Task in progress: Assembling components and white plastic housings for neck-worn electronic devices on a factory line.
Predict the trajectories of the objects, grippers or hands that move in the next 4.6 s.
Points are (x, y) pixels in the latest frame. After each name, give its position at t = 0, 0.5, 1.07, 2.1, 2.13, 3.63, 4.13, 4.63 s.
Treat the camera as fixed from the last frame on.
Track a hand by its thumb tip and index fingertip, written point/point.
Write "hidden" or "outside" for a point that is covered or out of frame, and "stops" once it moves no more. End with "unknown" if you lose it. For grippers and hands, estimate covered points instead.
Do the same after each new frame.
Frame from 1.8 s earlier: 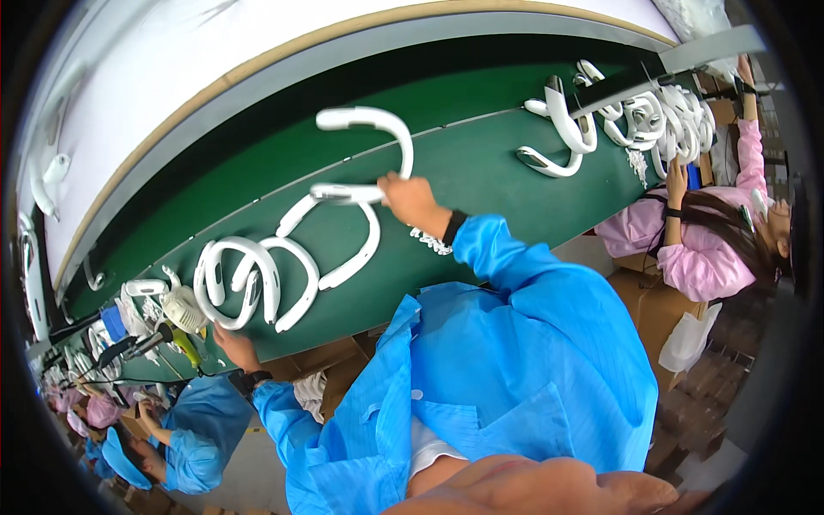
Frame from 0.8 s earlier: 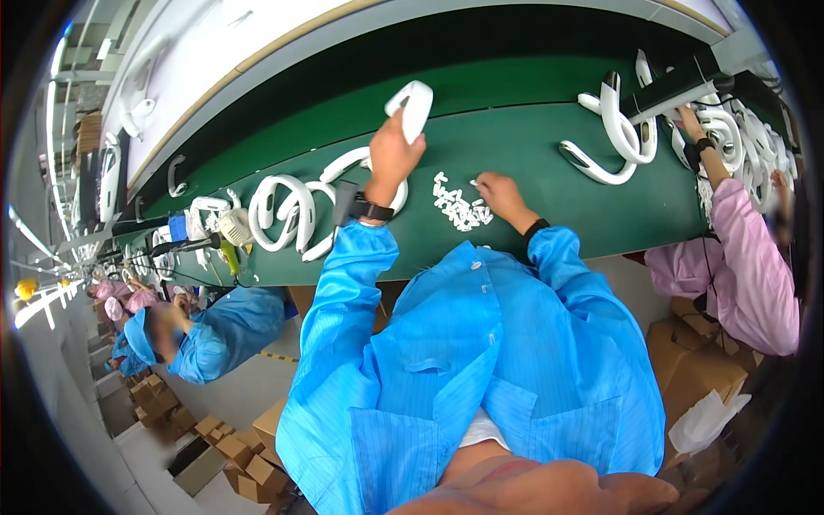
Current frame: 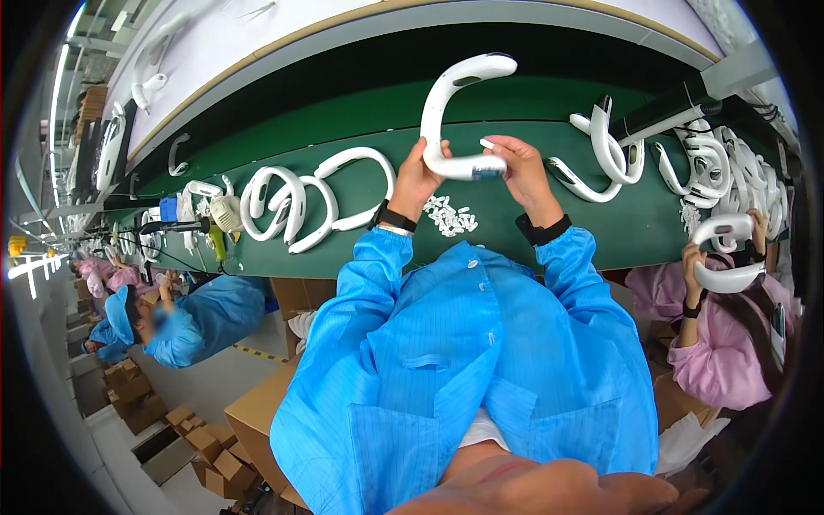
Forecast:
white U-shaped neck device: (433, 116) (445, 141) (452, 124) (501, 158) (508, 161) (545, 185) (501, 181) (505, 158)
small white plastic insert: (487, 143) (472, 158) hidden hidden hidden hidden hidden hidden
left hand: (420, 142)/(436, 140) (450, 165)/(460, 159) (457, 167)/(459, 150) (481, 179)/(482, 156) (484, 180)/(484, 157) (538, 205)/(538, 177) (520, 203)/(524, 185) (529, 192)/(534, 175)
right hand: (496, 149)/(487, 143) (483, 158)/(475, 155) (465, 162)/(464, 157) (488, 181)/(487, 157) (490, 180)/(489, 153) (521, 224)/(535, 170) (500, 221)/(517, 163) (505, 207)/(517, 162)

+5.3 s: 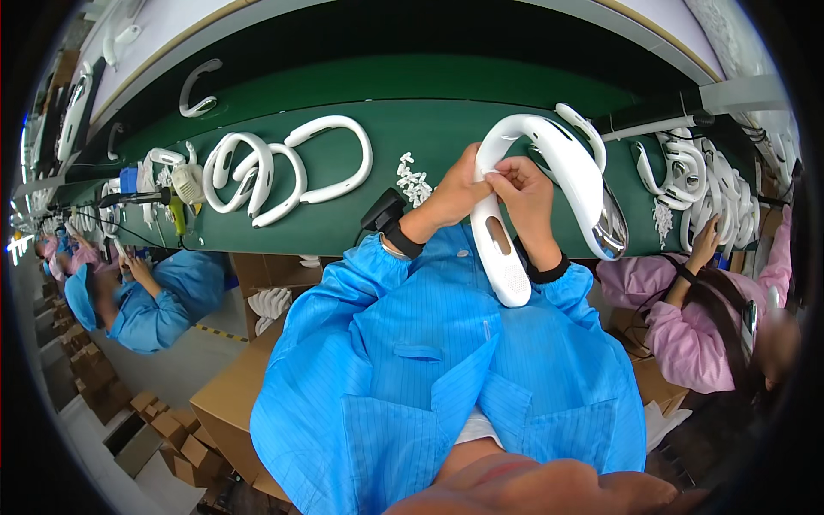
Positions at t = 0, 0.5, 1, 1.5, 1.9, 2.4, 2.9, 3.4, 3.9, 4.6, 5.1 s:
white U-shaped neck device: (519, 126) (513, 135) (512, 135) (510, 134) (503, 123) (416, 126) (420, 141) (438, 134) (383, 139) (372, 136) (417, 124)
left hand: (495, 185)/(496, 153) (487, 191)/(490, 155) (484, 188)/(486, 154) (482, 184)/(483, 149) (484, 186)/(485, 153) (426, 161)/(431, 159) (426, 172)/(430, 167) (446, 172)/(448, 165) (398, 175)/(399, 164) (390, 185)/(393, 169) (429, 178)/(427, 154)
right hand: (490, 181)/(496, 173) (484, 182)/(491, 179) (479, 184)/(488, 181) (481, 176)/(486, 168) (500, 161)/(499, 152) (574, 191)/(584, 183) (618, 229)/(632, 231) (618, 231)/(619, 225) (666, 20)/(676, 11) (448, 193)/(444, 190) (446, 161)/(437, 158)

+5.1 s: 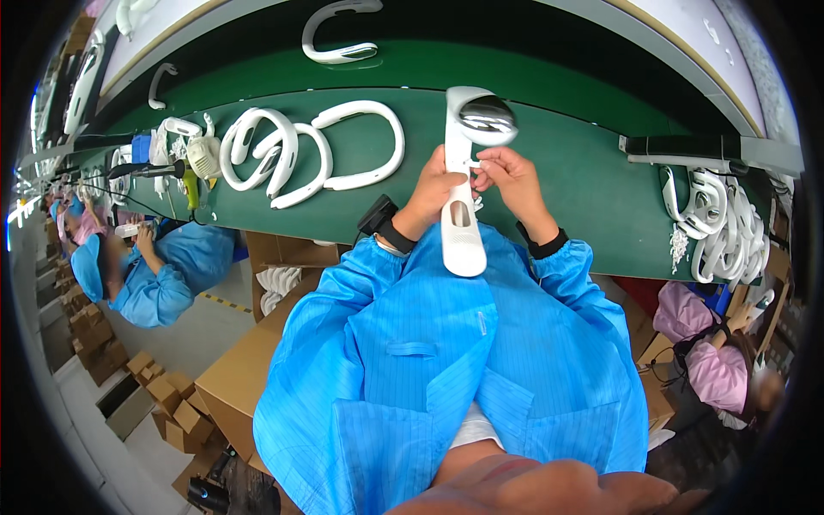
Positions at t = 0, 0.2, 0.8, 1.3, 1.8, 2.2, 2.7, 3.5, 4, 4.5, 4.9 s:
white U-shaped neck device: (458, 122) (485, 113) (483, 116) (490, 118) (479, 118) (544, 166) (561, 162) (560, 163) (569, 179) (623, 214) (677, 222)
small white plastic insert: hidden hidden hidden hidden hidden hidden (673, 264) (644, 238) (615, 213) (648, 229) (638, 216)
left hand: (466, 180)/(465, 155) (482, 180)/(480, 151) (483, 167)/(483, 145) (485, 169)/(491, 154) (492, 156)/(503, 155) (547, 190)/(544, 186) (559, 190)/(555, 177) (494, 85)/(490, 78) (570, 161)/(569, 147) (601, 189)/(607, 167) (638, 214)/(638, 214)
right hand: (485, 166)/(476, 161) (484, 167)/(477, 162) (497, 180)/(499, 168) (499, 178)/(499, 156) (523, 169)/(507, 160) (559, 201)/(555, 191) (670, 269)/(677, 267) (681, 248)/(684, 248) (613, 222)/(615, 219) (644, 232)/(642, 231) (639, 222)/(641, 216)

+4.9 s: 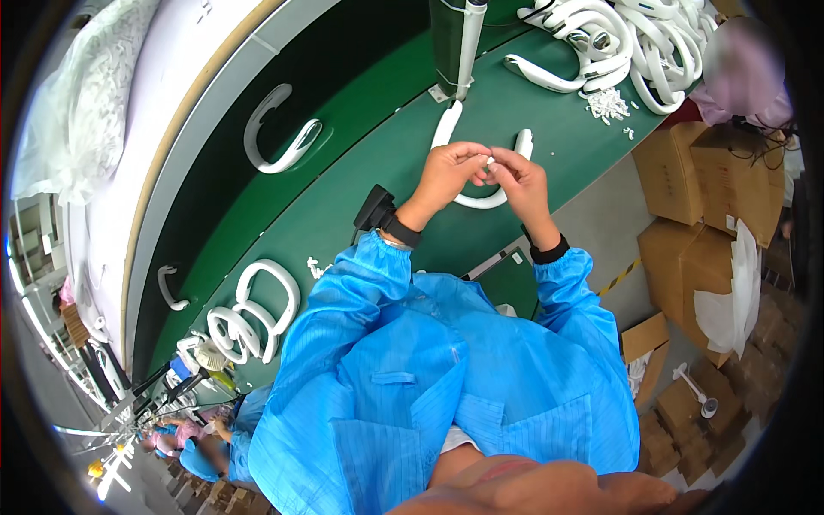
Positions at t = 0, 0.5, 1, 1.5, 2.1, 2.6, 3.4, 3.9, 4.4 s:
white U-shaped neck device: (463, 201) (463, 201) (463, 201) (473, 196) (477, 300) (425, 262) (414, 217) (496, 153) (557, 95)
white U-shaped neck device: (251, 142) (266, 132) (316, 192) (326, 207) stops
small white plastic insert: (489, 161) (509, 181) (486, 186) (513, 198) (521, 221) hidden hidden hidden hidden
left hand: (487, 160)/(492, 156) (313, 151)/(308, 127) (380, 230)/(368, 220) (438, 175)/(473, 195) (472, 256)/(500, 231) (442, 262)/(423, 210) (392, 278)/(393, 242) (470, 205)/(469, 184) (332, 205)/(305, 194)
right hand: (497, 166)/(494, 156) (517, 188)/(513, 184) (494, 192)/(494, 188) (519, 206)/(521, 199) (532, 228)/(532, 222) (452, 263)/(448, 258) (411, 274)/(418, 262) (495, 198)/(497, 182) (593, 111)/(593, 107)

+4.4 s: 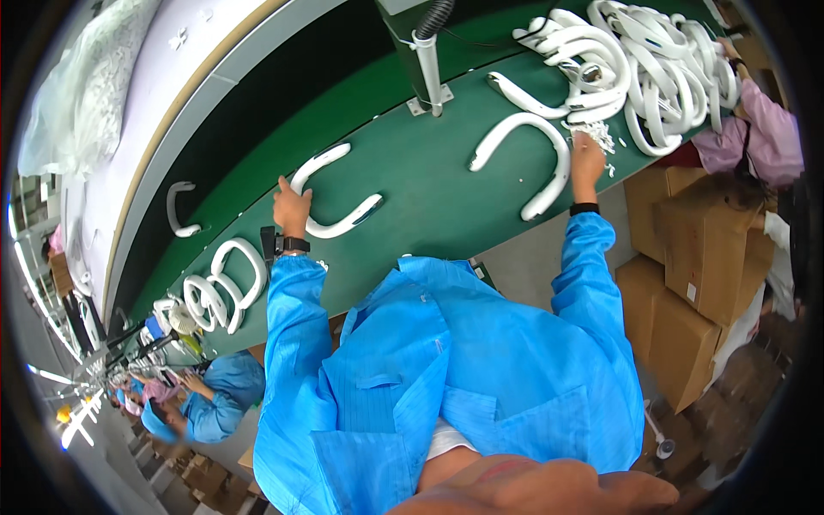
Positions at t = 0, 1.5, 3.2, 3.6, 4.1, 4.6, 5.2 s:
white U-shaped neck device: (297, 196) (342, 211) (236, 271) (235, 258) (300, 206) (411, 186) (433, 149)
small white plastic insert: hidden hidden (299, 254) (297, 237) (359, 182) (456, 156) (446, 179)
left hand: (307, 197)/(284, 184) (334, 205)/(350, 188) (264, 285)/(253, 268) (254, 265)/(258, 258) (298, 215)/(297, 206) (383, 237)/(395, 216) (442, 206)/(442, 178)
right hand: (577, 141)/(579, 138) (387, 205)/(380, 199) (313, 252)/(306, 254) (300, 242)/(298, 239) (367, 187)/(361, 184) (466, 162)/(457, 160) (465, 198)/(457, 190)

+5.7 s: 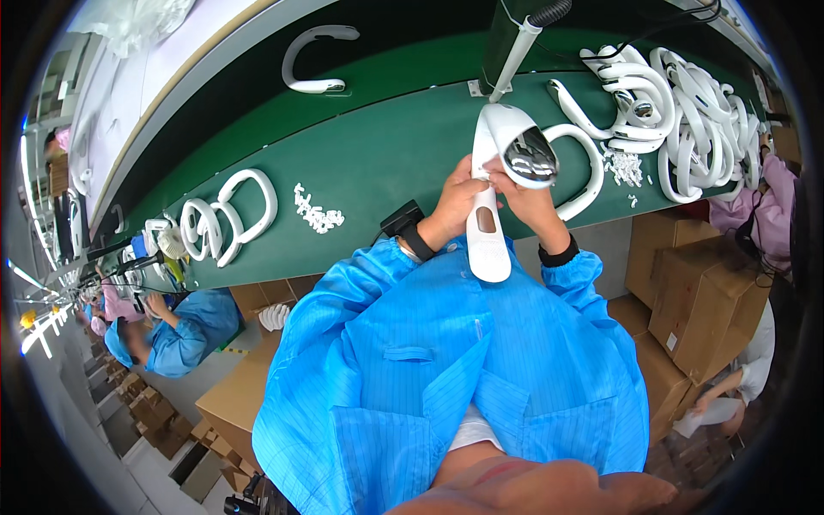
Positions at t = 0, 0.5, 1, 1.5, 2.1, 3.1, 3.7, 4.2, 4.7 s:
white U-shaped neck device: (489, 126) (481, 121) (464, 115) (462, 122) (449, 134) (553, 126) (598, 92) stops
white U-shaped neck device: (288, 61) (288, 61) (288, 61) (288, 61) (288, 61) (288, 61) (399, 60) (372, 74) (391, 135)
left hand: (488, 189)/(492, 160) (478, 179)/(481, 146) (462, 172)/(471, 140) (456, 169)/(454, 138) (455, 171)/(458, 144) (535, 153)/(539, 138) (402, 38)/(391, 36) (383, 71)/(395, 71) (386, 145)/(389, 141)
right hand: (496, 178)/(492, 168) (489, 174)/(492, 143) (475, 173)/(470, 168) (472, 170)/(466, 166) (477, 172)/(484, 154) (533, 180)/(550, 161) (614, 176)/(619, 176) (617, 182)/(621, 178) (634, 185)/(636, 179)

